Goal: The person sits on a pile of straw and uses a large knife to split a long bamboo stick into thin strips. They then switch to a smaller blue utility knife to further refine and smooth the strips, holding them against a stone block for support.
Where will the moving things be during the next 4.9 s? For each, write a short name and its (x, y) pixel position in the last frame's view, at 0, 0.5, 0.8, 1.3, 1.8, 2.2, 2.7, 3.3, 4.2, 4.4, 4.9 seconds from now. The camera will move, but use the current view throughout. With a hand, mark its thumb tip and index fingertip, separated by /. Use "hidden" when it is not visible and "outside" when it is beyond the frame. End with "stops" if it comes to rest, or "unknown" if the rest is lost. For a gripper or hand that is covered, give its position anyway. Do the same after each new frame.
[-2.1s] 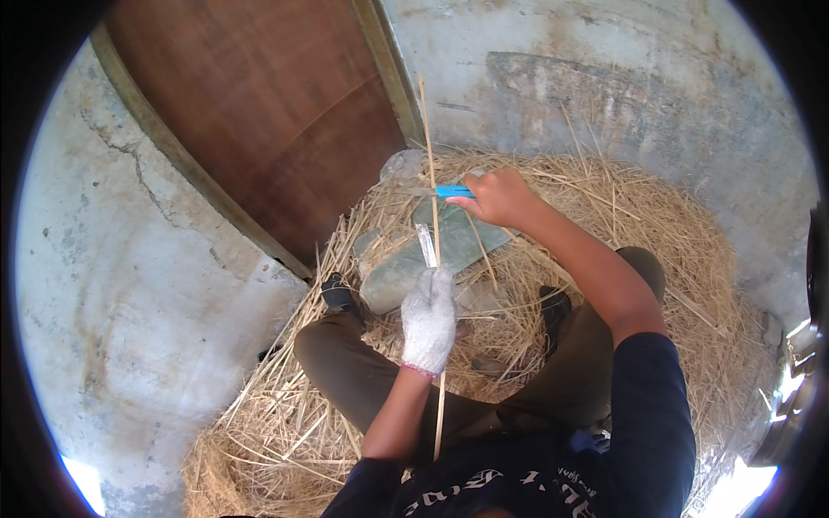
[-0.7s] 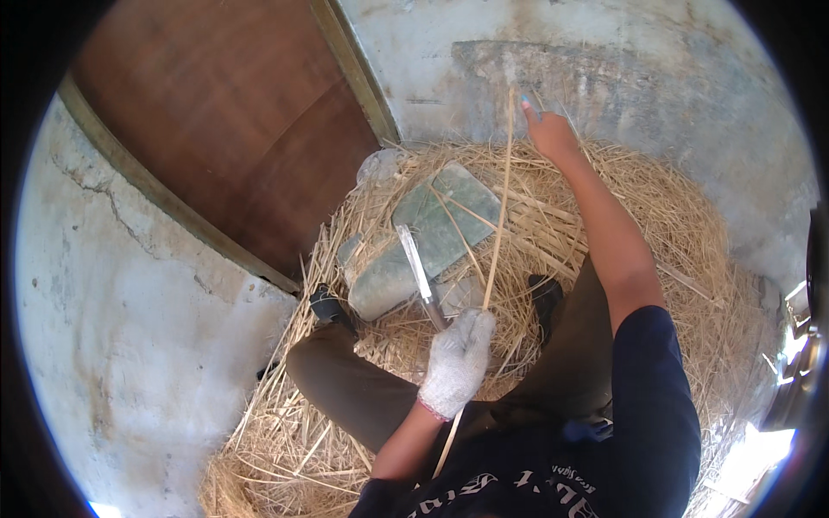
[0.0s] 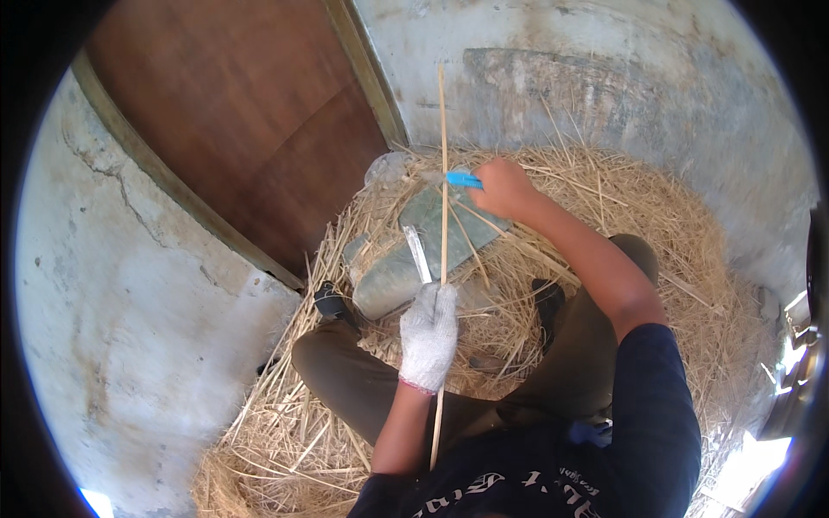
thin bamboo strip: (444, 269) (485, 267) (451, 265) (469, 272) (448, 264) (467, 247) (460, 256) (463, 264) (439, 270) (438, 278) (425, 285)
blue utility knife: (466, 180) (516, 125) (478, 162) (546, 115) (551, 102) (531, 109) (514, 101) (518, 93) (511, 129) (468, 170) (441, 193)
left hand: (450, 288)/(450, 299) (486, 309)/(479, 318) (462, 303)/(458, 314) (468, 305)/(475, 317) (452, 292)/(459, 293) (466, 299)/(470, 301) (457, 309)/(477, 315) (463, 321)/(464, 323) (447, 308)/(455, 311) (430, 302)/(447, 312) (415, 304)/(433, 316)
right hand: (471, 189)/(483, 190) (510, 146)/(519, 152) (484, 172)/(495, 178) (529, 130)/(536, 137) (524, 117)/(522, 120) (492, 103)/(483, 109) (477, 89)/(467, 94) (480, 97)/(483, 106) (507, 137)/(517, 141) (465, 178)/(481, 178) (452, 200)/(463, 199)

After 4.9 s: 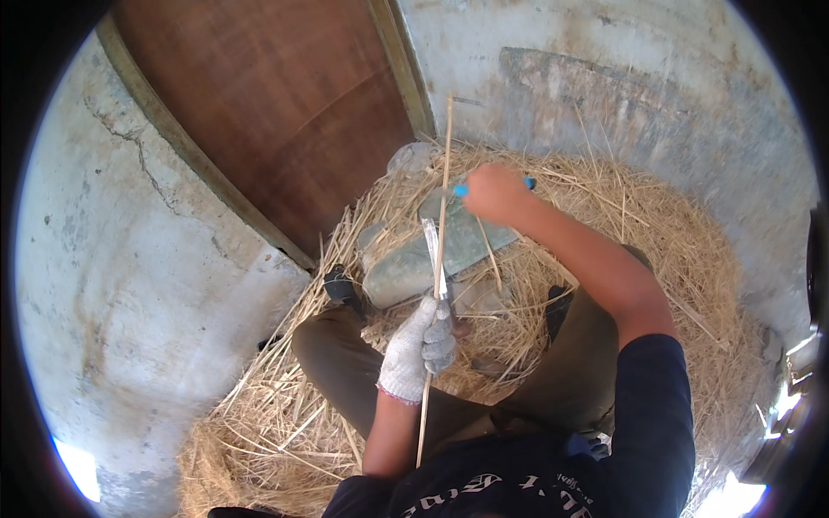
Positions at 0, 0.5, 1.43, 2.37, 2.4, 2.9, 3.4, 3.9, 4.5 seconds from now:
thin bamboo strip: (438, 282) (449, 273) (486, 305) hidden hidden hidden (491, 300) (469, 278) (460, 283)
blue utility knife: (465, 190) (523, 141) (518, 308) (518, 308) (518, 308) (518, 302) (523, 256) (440, 208) (448, 265)
left hand: (426, 300)/(442, 315) (442, 298)/(458, 311) (495, 319)/(476, 321) (509, 326)/(490, 310) (504, 327)/(484, 311) (507, 323)/(495, 321) (498, 294)/(499, 297) (465, 270)/(480, 276) (464, 288)/(466, 300)
right hand: (474, 199)/(486, 198) (518, 149)/(530, 160) (536, 196)/(546, 191) (564, 234)/(567, 228) (556, 239)/(558, 232) (539, 296)/(536, 286) (545, 240)/(548, 238) (511, 170)/(517, 169) (493, 240)/(495, 237)

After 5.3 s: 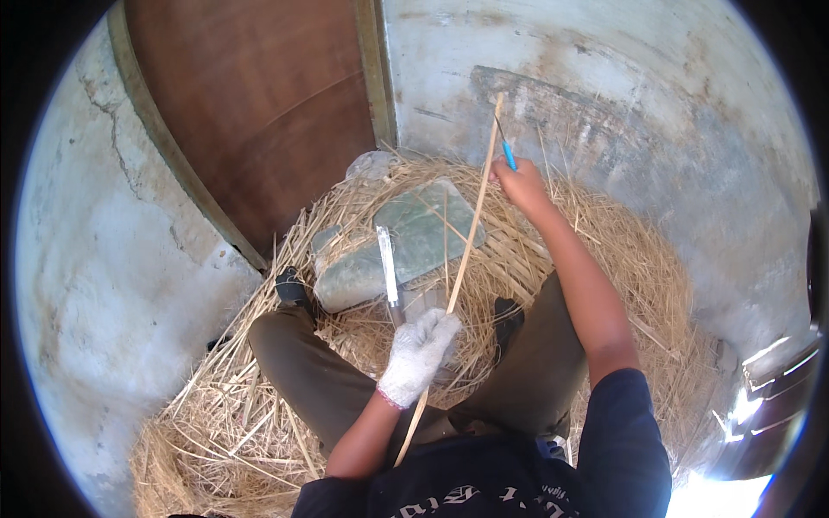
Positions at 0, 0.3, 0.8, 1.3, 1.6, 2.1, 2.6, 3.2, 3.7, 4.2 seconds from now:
thin bamboo strip: (459, 285) (450, 281) (437, 293) (397, 314) (403, 313) (393, 307) (399, 313) (397, 310) (396, 316) (406, 313)
blue utility knife: (510, 157) (504, 178) (506, 195) (450, 229) (434, 243) (410, 213) (408, 199) (405, 194) (400, 201) (416, 198)
left hand: (455, 319)/(454, 335) (444, 314)/(450, 325) (441, 314)/(446, 323) (407, 272)/(414, 281) (415, 268)/(416, 275) (404, 266)/(406, 272) (405, 270)/(409, 279) (402, 276)/(406, 284) (404, 278)/(407, 284) (400, 267)/(418, 266)
right hand: (492, 165)/(495, 179) (476, 173)/(469, 177) (463, 185)/(457, 197) (432, 235)/(439, 230) (434, 239)/(440, 238) (425, 220)/(433, 218) (430, 203)/(434, 200) (431, 202)/(436, 199) (389, 208)/(403, 219) (411, 189)/(407, 199)

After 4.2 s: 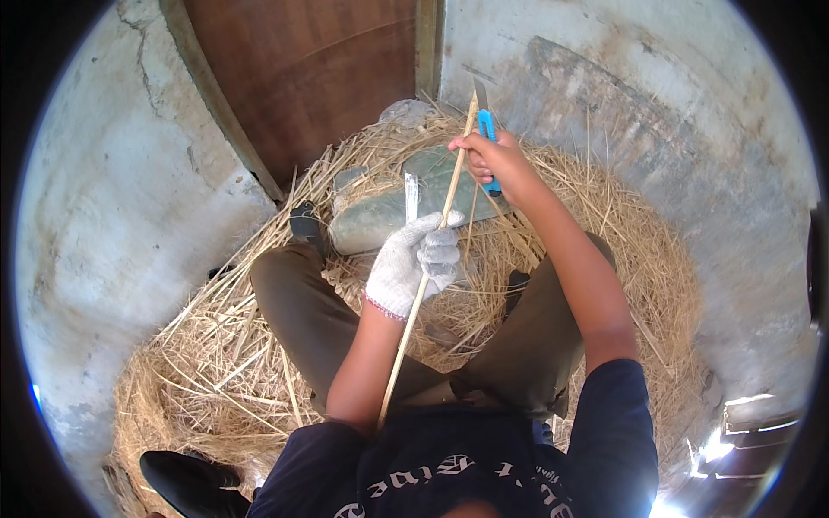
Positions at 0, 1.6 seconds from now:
thin bamboo strip: (430, 265) (435, 236)
blue utility knife: (488, 140) (714, 130)
left hand: (433, 216)/(454, 218) (450, 190)/(452, 197)

